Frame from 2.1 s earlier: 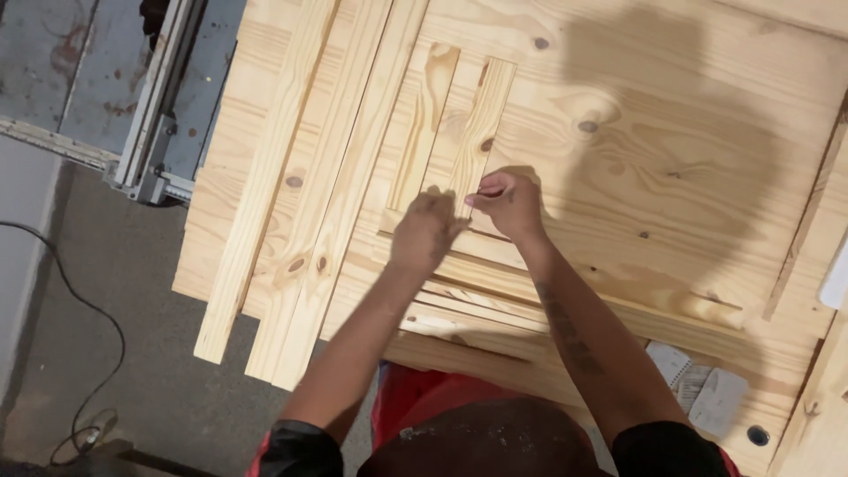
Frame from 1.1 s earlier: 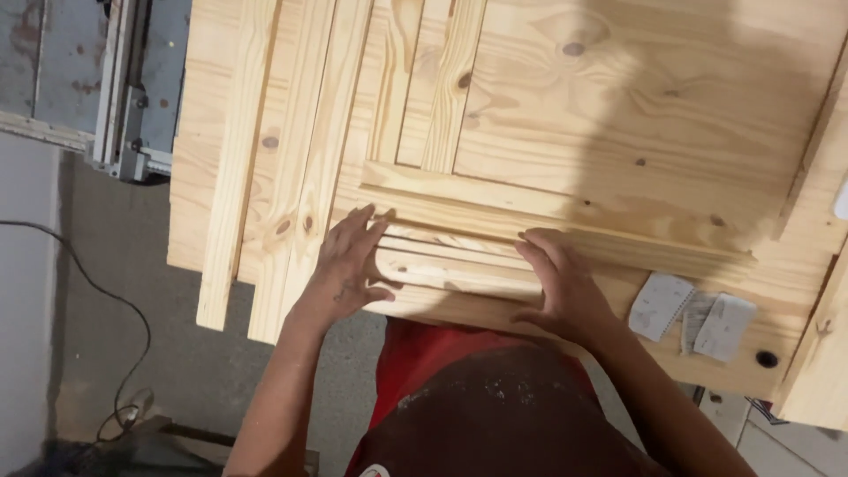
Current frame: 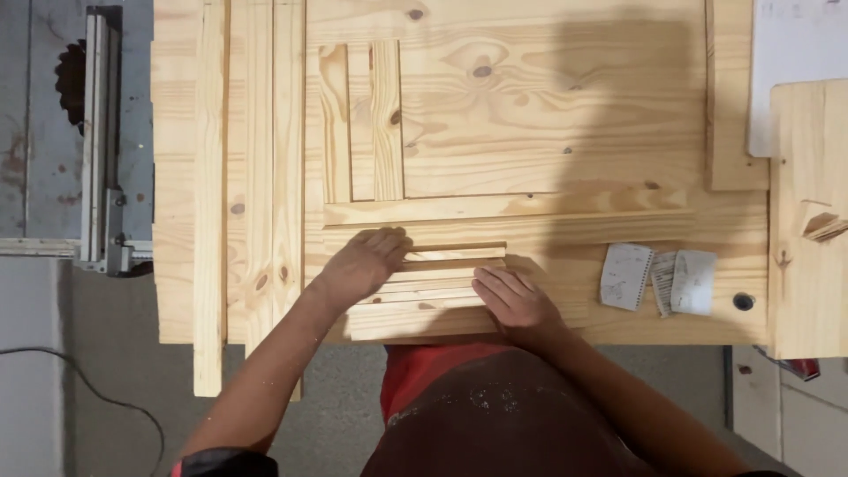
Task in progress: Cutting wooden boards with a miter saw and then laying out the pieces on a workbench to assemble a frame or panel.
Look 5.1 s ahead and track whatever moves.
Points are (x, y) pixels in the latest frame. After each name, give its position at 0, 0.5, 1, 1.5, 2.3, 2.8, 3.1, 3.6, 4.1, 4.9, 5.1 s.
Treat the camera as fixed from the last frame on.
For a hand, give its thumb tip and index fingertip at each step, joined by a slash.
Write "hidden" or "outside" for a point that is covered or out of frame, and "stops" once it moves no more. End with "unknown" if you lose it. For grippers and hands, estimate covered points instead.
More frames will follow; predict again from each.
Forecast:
short pine slat with straight grain: (444, 252) (487, 170) (438, 100) (434, 109) (438, 118) stops
short pine slat with one dark knot: hidden hidden hidden (431, 258) (518, 77) (481, 101) (487, 110) (496, 114) stops
short striped pine slat: hidden hidden hidden hidden (445, 275) (445, 274) (443, 273) (453, 197) (576, 72) (543, 108) (540, 106)
left hand: (405, 272)/(405, 252) (418, 185)/(429, 173) (461, 135)/(429, 107) (459, 155)/(420, 117) (438, 292)/(431, 277) (434, 286)/(429, 275) (433, 283)/(427, 271) (426, 219)/(428, 212) (479, 276)/(486, 257) (446, 302)/(441, 292) (446, 301)/(440, 291)
right hand: (485, 301)/(473, 284) (487, 300)/(474, 286) (474, 300)/(471, 278) (465, 260)/(467, 262) (498, 134)/(540, 104) (469, 155)/(503, 133) (469, 166)/(511, 134) (530, 188)/(535, 180) (537, 147)/(591, 103) (523, 151)/(566, 126) (521, 152)/(566, 125)

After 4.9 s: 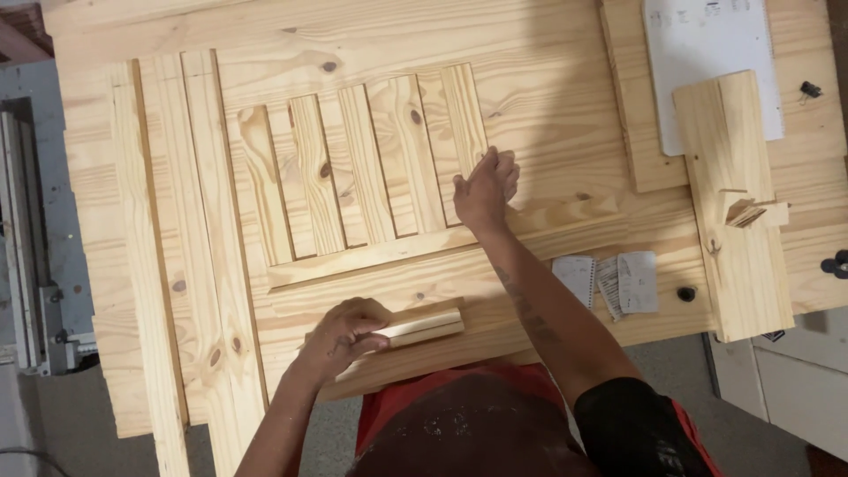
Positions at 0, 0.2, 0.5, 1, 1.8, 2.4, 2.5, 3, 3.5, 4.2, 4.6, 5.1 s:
short pine slat with edge knots: (408, 325) (408, 325) (404, 320) (422, 310) (516, 119) (517, 127) stops
short pine slat with two opposite knots: hidden hidden (410, 336) (403, 336) (395, 337) (396, 329) (394, 327) (417, 289) (557, 86) (566, 102) (565, 110) (565, 110)
long striped pine rail: (450, 269) (450, 269) (450, 269) (450, 269) (450, 269) (450, 269) (450, 269) (450, 269) (450, 269) (450, 269) (450, 269) (432, 260)
left hand: (397, 346)/(392, 335) (397, 346)/(391, 335) (387, 324)/(387, 329) (436, 319)/(420, 298) (383, 352)/(384, 338) (390, 350)/(379, 325) (384, 346)/(375, 328) (442, 299)/(448, 268) (403, 399)/(414, 348) (409, 375)/(397, 320) (310, 316)/(299, 289) (323, 311)/(317, 277)
right hand: (456, 179)/(492, 149) (453, 180)/(492, 149) (463, 221)/(477, 193) (444, 329)/(435, 289) (510, 158)/(529, 153) (507, 167)/(541, 144) (512, 167)/(548, 143) (483, 304)/(468, 273) (549, 140)/(575, 125) (553, 167)/(584, 142) (564, 241)/(565, 222) (523, 265)/(521, 227)

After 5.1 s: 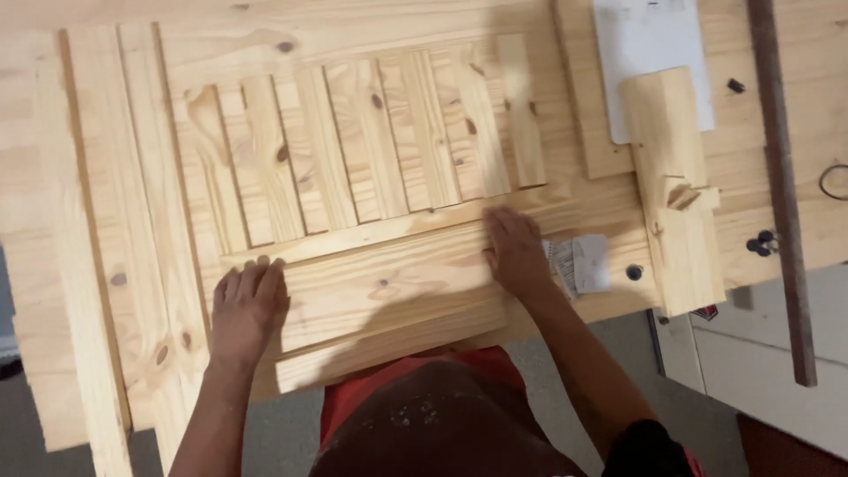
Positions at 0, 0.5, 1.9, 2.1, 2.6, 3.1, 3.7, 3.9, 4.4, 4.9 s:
short pine slat with two opposite knots: (521, 111) (521, 111) (521, 111) (521, 111) (526, 133) (520, 120) (528, 103) stops
long striped pine rail: (398, 249) (397, 222) (363, 67) (360, 63) (364, 63) (364, 63) (364, 63) (364, 63) (390, 58) (395, 56)
long pine rail with small knot: (400, 227) (400, 227) (400, 227) (400, 227) (400, 227) (408, 231) (408, 234) (416, 228) (417, 231) (417, 224)
left hand: (283, 300)/(278, 265) (258, 277)/(250, 244) (228, 87)/(219, 43) (223, 70)/(209, 33) (410, 255)/(413, 225) (446, 237)/(461, 212) (447, 234)/(461, 210) (435, 244)/(429, 202) (422, 241)/(418, 211) (420, 233)/(415, 206)
right hand: (486, 254)/(485, 216) (501, 205)/(500, 181) (448, 47)/(442, 18) (453, 55)/(446, 7) (519, 158)/(534, 128) (527, 159)/(540, 130) (535, 221)/(550, 180) (528, 224)/(549, 174) (353, 46)/(352, 20) (358, 51)/(353, 34)

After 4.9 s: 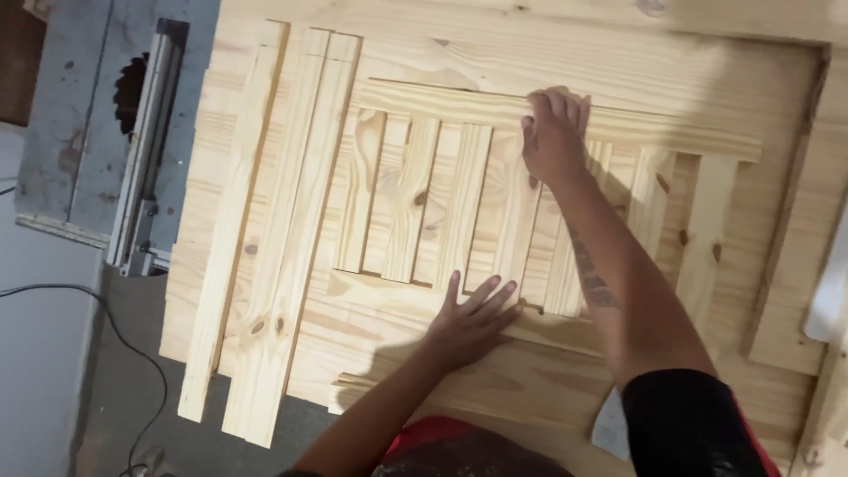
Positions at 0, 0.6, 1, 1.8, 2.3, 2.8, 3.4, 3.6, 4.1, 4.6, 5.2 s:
long striped pine rail: (563, 119) (561, 118) (565, 118) (559, 116) (547, 116) (546, 114) (537, 115) stops
long pine rail with small knot: (514, 319) (513, 320) (514, 322) (512, 321) (511, 321) (499, 311) (487, 300) (490, 297) (499, 301) (498, 311) (501, 317)
left hand: (513, 333)/(520, 308) (514, 335)/(495, 288) (516, 336)/(488, 286) (513, 336)/(500, 299) (507, 338)/(493, 297) (512, 340)/(504, 290) (513, 338)/(500, 298) (510, 342)/(497, 297) (486, 340)/(477, 294) (395, 313)/(367, 263) (400, 309)/(366, 258)
right hand: (527, 120)/(529, 99) (495, 136)/(498, 84) (513, 129)/(496, 93) (513, 132)/(495, 97) (513, 132)/(494, 96) (505, 135)/(504, 89) (661, 359)/(669, 333) (624, 398)/(631, 380) (533, 375)/(564, 338) (627, 369)/(684, 332) (478, 337)/(507, 273)

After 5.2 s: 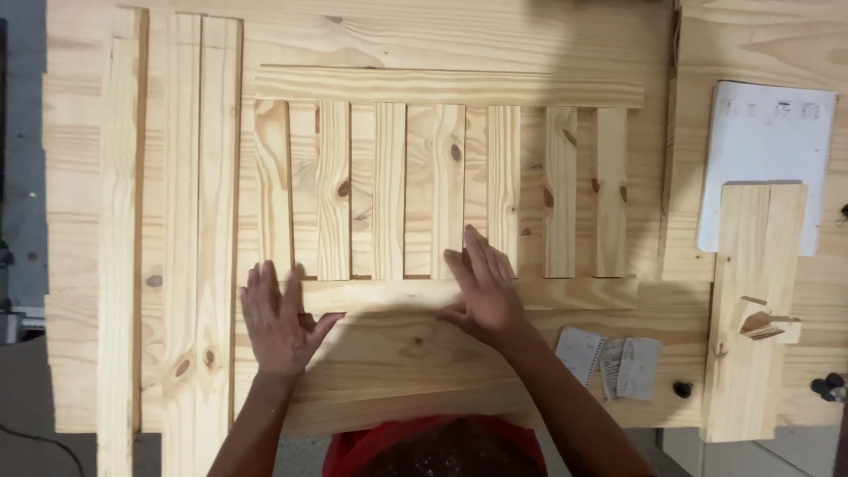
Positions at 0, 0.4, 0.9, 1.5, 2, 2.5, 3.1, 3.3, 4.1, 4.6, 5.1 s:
long striped pine rail: (449, 87) (449, 87) (449, 87) (418, 91) (423, 95) (429, 100) (497, 134) stops
left hand: (345, 311)/(296, 265) (466, 265)/(459, 226) (474, 250)/(457, 209) (503, 121)/(489, 109) unknown
right hand: (430, 320)/(446, 251) (444, 317)/(471, 260) (449, 312)/(474, 268) (473, 308)/(462, 323) (473, 311)/(463, 327) (472, 308)/(463, 324) (469, 310)/(459, 315) (479, 309)/(466, 314) (483, 306)/(470, 318) (483, 316)/(482, 327) (498, 312)/(528, 277)

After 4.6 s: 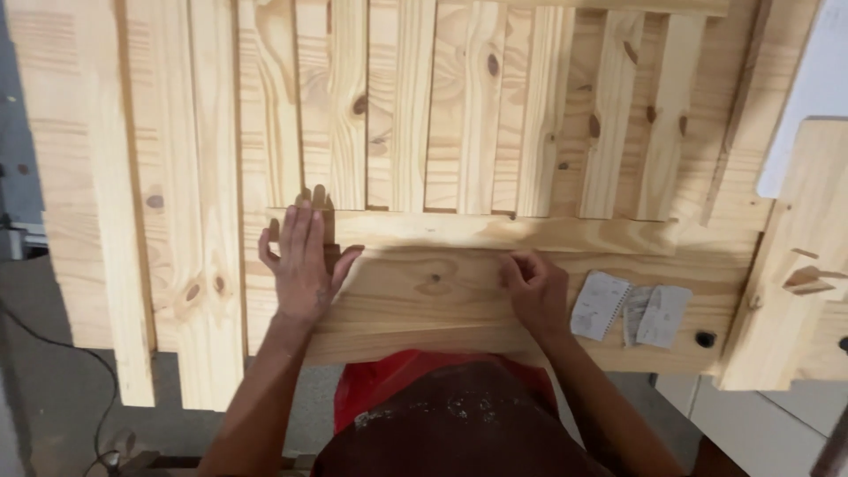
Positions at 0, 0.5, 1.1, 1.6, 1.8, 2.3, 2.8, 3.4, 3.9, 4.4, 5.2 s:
long pine rail with small knot: (474, 232) (475, 231) (469, 246) (469, 244) (468, 232) (469, 231) (482, 235) (457, 234) (450, 233) (460, 232) (460, 234)
left hand: (364, 249)/(320, 211) (343, 242)/(314, 198) (326, 249)/(324, 247) (318, 252)/(295, 228) (321, 245)/(267, 209) (324, 244)/(262, 204) (324, 247)/(257, 209) (317, 245)/(271, 211) (315, 246)/(267, 208) (307, 187)/(261, 188) (294, 190)/(270, 188)
right hand: (504, 255)/(502, 266) (521, 251)/(557, 216) (546, 258)/(545, 253) (533, 260)/(537, 255) (534, 251)/(542, 243) (587, 252)/(671, 214) (607, 259)/(671, 217) (609, 255)/(672, 215) (633, 219)/(674, 190) (634, 193)/(676, 180) (643, 194)/(680, 183)

